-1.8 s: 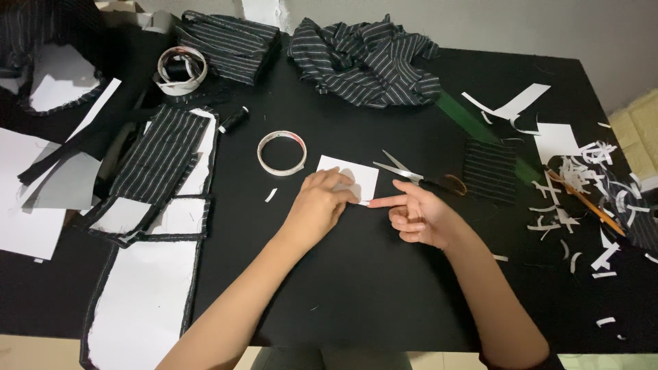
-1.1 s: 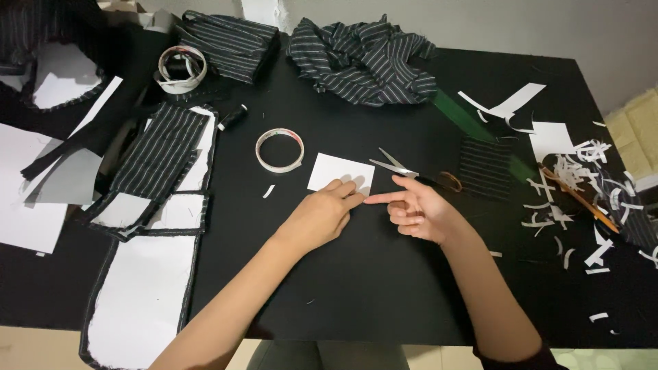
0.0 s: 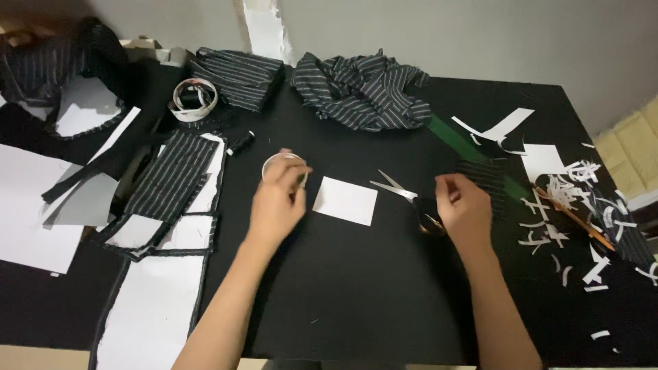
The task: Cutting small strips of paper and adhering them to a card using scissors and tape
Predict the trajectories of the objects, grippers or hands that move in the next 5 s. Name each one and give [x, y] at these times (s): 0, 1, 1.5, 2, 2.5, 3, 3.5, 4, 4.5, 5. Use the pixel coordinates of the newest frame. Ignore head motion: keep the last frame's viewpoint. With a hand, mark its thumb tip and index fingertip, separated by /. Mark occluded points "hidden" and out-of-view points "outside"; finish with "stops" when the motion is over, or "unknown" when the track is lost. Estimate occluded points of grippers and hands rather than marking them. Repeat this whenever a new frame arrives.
thin white tape roll with red print: [285, 173] [357, 200] [336, 189] [327, 173] [338, 188] [322, 177] [286, 169] stops
scissors with black and orange handles: [413, 197] [417, 193] [423, 195] [383, 200] [372, 214] [383, 198] [373, 207] stops
narrow white tape strip: hidden hidden [377, 197] [350, 166] [365, 182] [372, 166] [343, 192] [342, 194] [323, 176] [317, 172]
left hand: [300, 187]/[311, 171] [373, 225]/[366, 219] [349, 204]/[351, 204] [329, 185]/[337, 190] [344, 198]/[347, 200] [330, 186]/[334, 187] [326, 179]/[338, 175] [339, 192]/[342, 182] [323, 178]/[319, 169] [315, 176]/[310, 166]
right hand: [438, 181]/[435, 183] [383, 210]/[386, 196] [385, 208]/[389, 199] [371, 229]/[383, 213] [363, 235]/[390, 237] [368, 223]/[400, 223] [392, 223]/[391, 197] [390, 223]/[386, 193] [394, 222]/[391, 198] [393, 219]/[393, 194]

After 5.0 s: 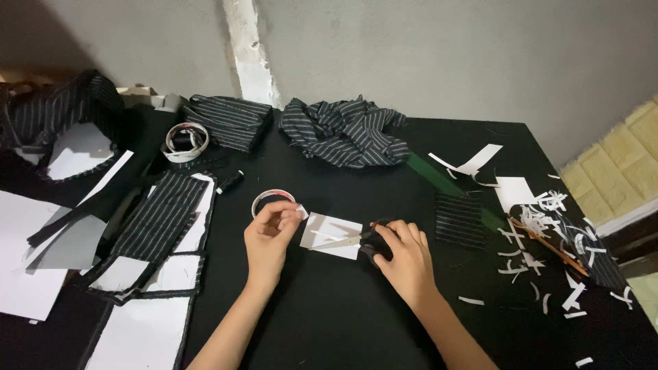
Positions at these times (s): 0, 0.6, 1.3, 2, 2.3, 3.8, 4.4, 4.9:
scissors with black and orange handles: [358, 241] [358, 246] [344, 256] [344, 255] [344, 254] [412, 212] [403, 217] [403, 217]
narrow white tape strip: [302, 212] [310, 215] [320, 219] [317, 220] [317, 220] [333, 237] [363, 272] [371, 251]
narrow white tape strip: hidden hidden hidden hidden hidden [407, 179] [387, 193] [387, 193]
left hand: [300, 215]/[296, 206] [306, 217]/[296, 196] [316, 222]/[305, 203] [313, 222]/[301, 206] [312, 222]/[301, 208] [316, 235]/[324, 216] [344, 273]/[358, 267] [323, 252]/[336, 234]
right hand: [378, 255]/[376, 230] [344, 267]/[353, 264] [333, 281]/[349, 282] [335, 276]/[356, 285] [333, 277]/[358, 285] [399, 229]/[428, 227] [371, 263]/[368, 260] [380, 247]/[379, 245]

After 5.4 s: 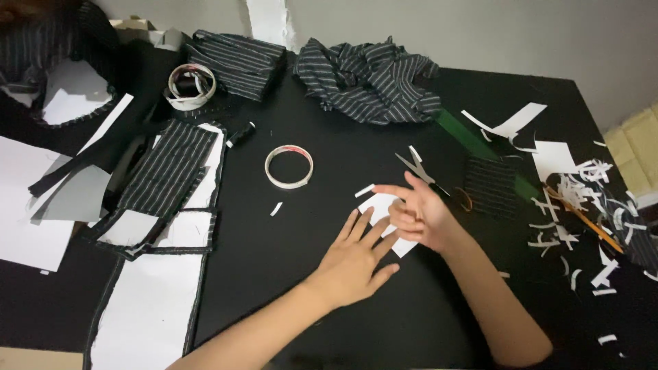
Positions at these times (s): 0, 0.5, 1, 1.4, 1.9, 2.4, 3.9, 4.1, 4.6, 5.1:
scissors with black and orange handles: [431, 182] [431, 182] [431, 182] [431, 182] [431, 182] [431, 182] [422, 180] [399, 190] [391, 203] [434, 183]
narrow white tape strip: [415, 154] [415, 154] [415, 154] [415, 154] [415, 154] [415, 154] [396, 153] [375, 173] [364, 189] [382, 184]
left hand: [396, 269]/[396, 236] [398, 269]/[398, 230] [399, 266]/[398, 229] [400, 266]/[399, 227] [400, 265]/[398, 228] [398, 264]/[398, 227] [349, 199]/[354, 182] [347, 185]/[342, 167] [354, 191]/[356, 188] [349, 188]/[373, 188]
right hand: [408, 174]/[375, 194] [410, 179]/[376, 202] [413, 175]/[375, 200] [413, 175]/[376, 202] [412, 175]/[376, 201] [408, 175]/[387, 184] [417, 193]/[423, 179] [403, 197]/[402, 190] [390, 210]/[388, 200] [419, 184]/[417, 175]

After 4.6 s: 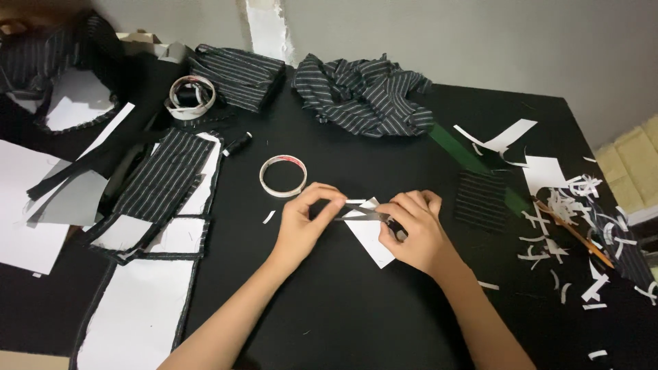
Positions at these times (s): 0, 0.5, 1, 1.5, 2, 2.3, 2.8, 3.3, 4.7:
white rectangular card: [377, 232] [377, 232] [377, 232] [398, 239] [395, 237] [363, 232] [367, 223] stops
scissors with black and orange handles: [380, 216] [423, 196] [432, 196] stops
narrow white tape strip: [355, 201] [371, 197] [378, 201] [403, 179] [422, 171] [423, 175] [392, 216] [384, 231] [383, 231]
left hand: [344, 203]/[346, 200] [339, 200]/[363, 201] [354, 214]/[372, 202] [384, 269]/[389, 243] [388, 267]/[388, 241] [372, 251]/[361, 224] [367, 239]/[369, 224] [356, 237]/[375, 233] [349, 241]/[376, 240]
right hand: [381, 223]/[379, 213] [410, 197]/[408, 189] [393, 205]/[388, 204] [428, 183]/[414, 183] [455, 175]/[432, 176] [454, 176]/[433, 179] [423, 188]/[401, 215] [413, 192]/[394, 229] [413, 194]/[392, 230]

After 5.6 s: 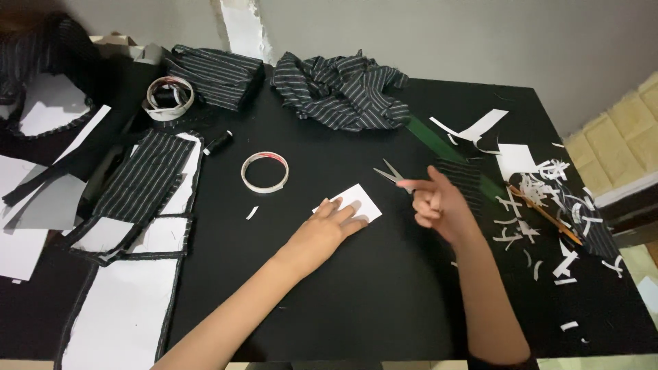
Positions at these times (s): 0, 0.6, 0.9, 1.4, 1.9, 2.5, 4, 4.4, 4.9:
thin white tape roll with red print: [264, 172] [268, 170] [280, 155] [305, 180] [314, 179] [338, 192] [318, 185] [316, 186] [281, 176]
scissors with black and orange handles: [409, 186] [409, 186] [411, 187] [406, 185] [407, 174] [389, 192] [356, 210] [354, 214] [421, 173]
short white tape piece: hidden hidden hidden hidden hidden hidden [342, 176] [342, 174] [427, 132]
left hand: [342, 233]/[361, 226] [267, 208]/[269, 176] [286, 179]/[282, 173] [320, 194]/[315, 187] [327, 200]/[323, 193] [351, 217]/[347, 212] [327, 186]/[330, 176] [325, 189]/[317, 171] [307, 180]/[299, 175]
right hand: [430, 167]/[398, 185] [442, 170]/[435, 169] [421, 212]/[438, 199] [409, 203]/[430, 197] [409, 194]/[427, 195] [360, 208]/[364, 192] [344, 233]/[358, 230] [343, 237]/[360, 245] [399, 190]/[416, 190]

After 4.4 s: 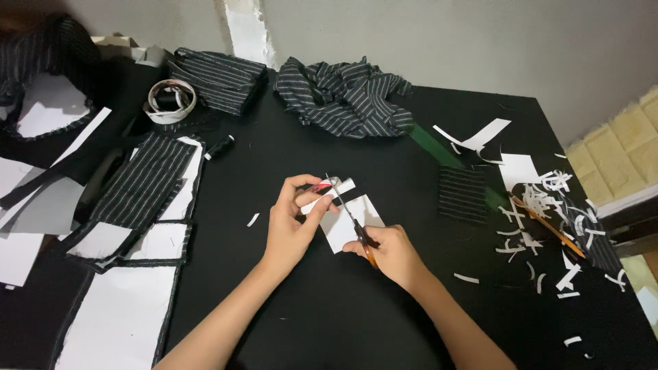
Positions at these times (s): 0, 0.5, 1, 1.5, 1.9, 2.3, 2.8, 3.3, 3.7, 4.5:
thin white tape roll with red print: [320, 196] [283, 184] [268, 188] stops
scissors with black and orange handles: [357, 224] [425, 183] [366, 216] [360, 221] [363, 220] [371, 217] [387, 212] [355, 234] stops
short white tape piece: [345, 185] [431, 142] [339, 202] [330, 211] [334, 211] [337, 213] [329, 193] [337, 203] stops
left hand: [328, 199]/[320, 181] [309, 189]/[302, 183] [322, 197]/[325, 194] [323, 215]/[326, 212] [331, 214]/[330, 212] [336, 217]/[337, 216] [325, 198]/[325, 194] [338, 207]/[338, 202] [334, 205]/[334, 200] [333, 204]/[333, 199]
right hand: [344, 247]/[361, 255] [402, 200]/[419, 200] [388, 231]/[382, 198] [385, 236]/[376, 205] [386, 238]/[377, 210] [391, 233]/[386, 205] [363, 227]/[369, 229] [345, 259]/[365, 263] [344, 254]/[365, 264] [340, 258]/[367, 267]

